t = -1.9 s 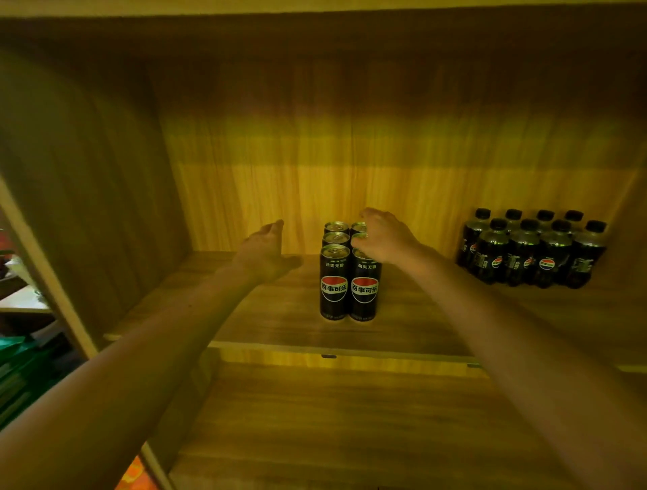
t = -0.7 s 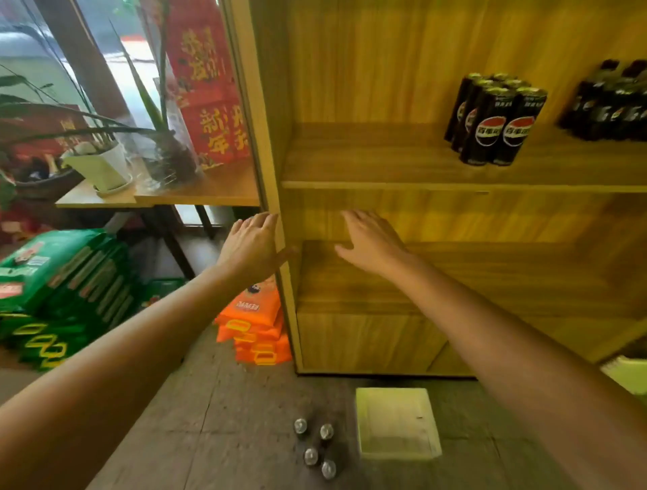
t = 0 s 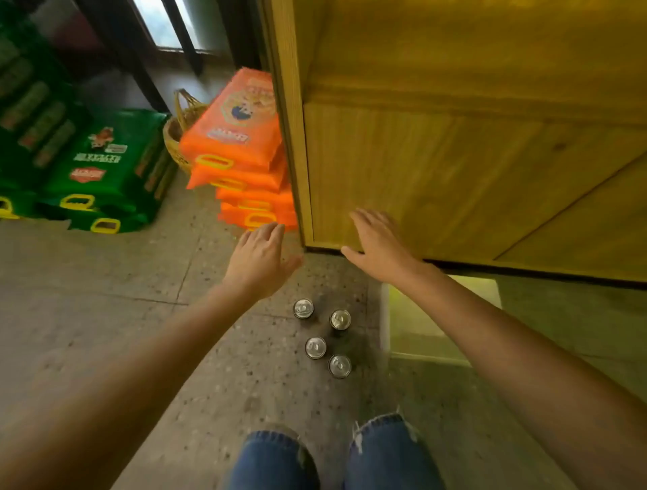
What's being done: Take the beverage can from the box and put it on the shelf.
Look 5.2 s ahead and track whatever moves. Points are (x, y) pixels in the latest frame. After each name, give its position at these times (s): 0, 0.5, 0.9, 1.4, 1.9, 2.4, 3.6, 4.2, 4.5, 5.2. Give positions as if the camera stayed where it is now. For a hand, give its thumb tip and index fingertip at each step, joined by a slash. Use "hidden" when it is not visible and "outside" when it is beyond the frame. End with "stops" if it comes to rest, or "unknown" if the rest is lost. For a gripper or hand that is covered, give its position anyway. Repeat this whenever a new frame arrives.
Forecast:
black Pepsi can: (304, 310) (310, 318) (309, 312) outside hidden hidden hidden hidden hidden hidden
left hand: (303, 257)/(283, 225) (314, 324)/(305, 294) (315, 319)/(306, 294) (312, 116)/(280, 42) unknown
right hand: (340, 249)/(350, 212) (330, 333)/(334, 301) (331, 327)/(334, 303) (368, 138)/(381, 59) unknown

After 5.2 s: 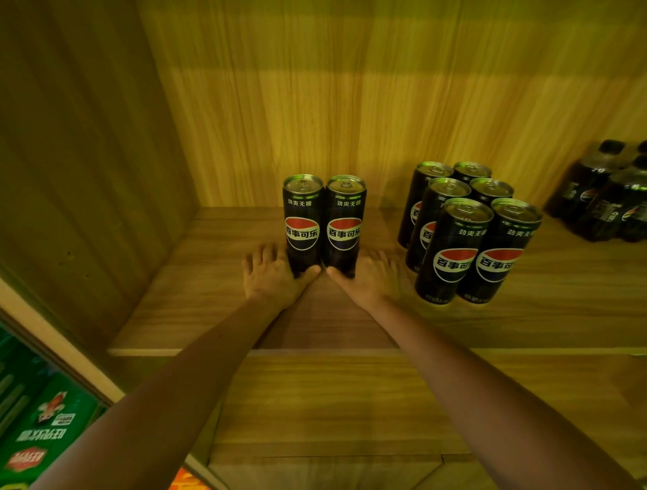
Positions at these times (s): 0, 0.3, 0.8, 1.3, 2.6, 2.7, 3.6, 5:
black Pepsi can: (303, 223) (305, 202) stops
black Pepsi can: (343, 224) (347, 200) stops
left hand: (319, 266)/(281, 238) (316, 276)/(276, 239) (245, 321)/(202, 253) outside outside outside outside outside/(80, 469)
right hand: (327, 266)/(355, 251) (340, 277)/(360, 242) (285, 308)/(305, 244) outside/(49, 429) outside outside outside outside/(295, 444)

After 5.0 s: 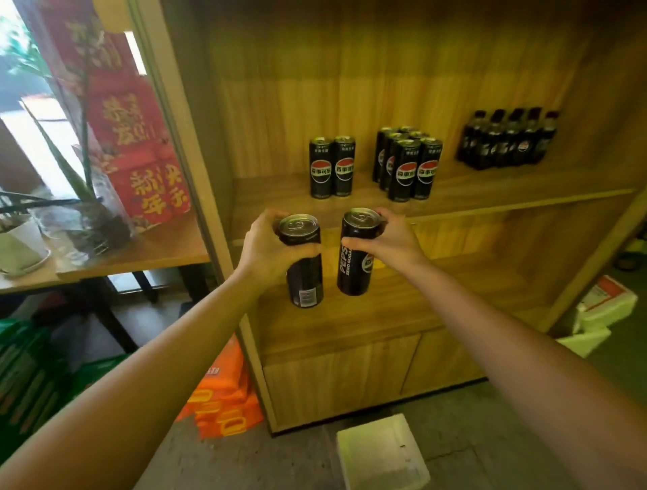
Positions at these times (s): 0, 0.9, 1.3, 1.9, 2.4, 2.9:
black Pepsi can: (302, 261) (338, 172) (335, 171) (328, 177) stops
black Pepsi can: (358, 253) (370, 156) (362, 160) (357, 166) stops
left hand: (320, 246)/(295, 217) (344, 169)/(324, 155) (342, 190)/(318, 165) (338, 208)/(315, 196) (343, 206)/(312, 196) (333, 205)/(314, 199)
right hand: (342, 237)/(362, 210) (347, 163)/(358, 152) (349, 184)/(358, 165) (349, 204)/(359, 180) (343, 203)/(355, 185) (343, 202)/(353, 189)

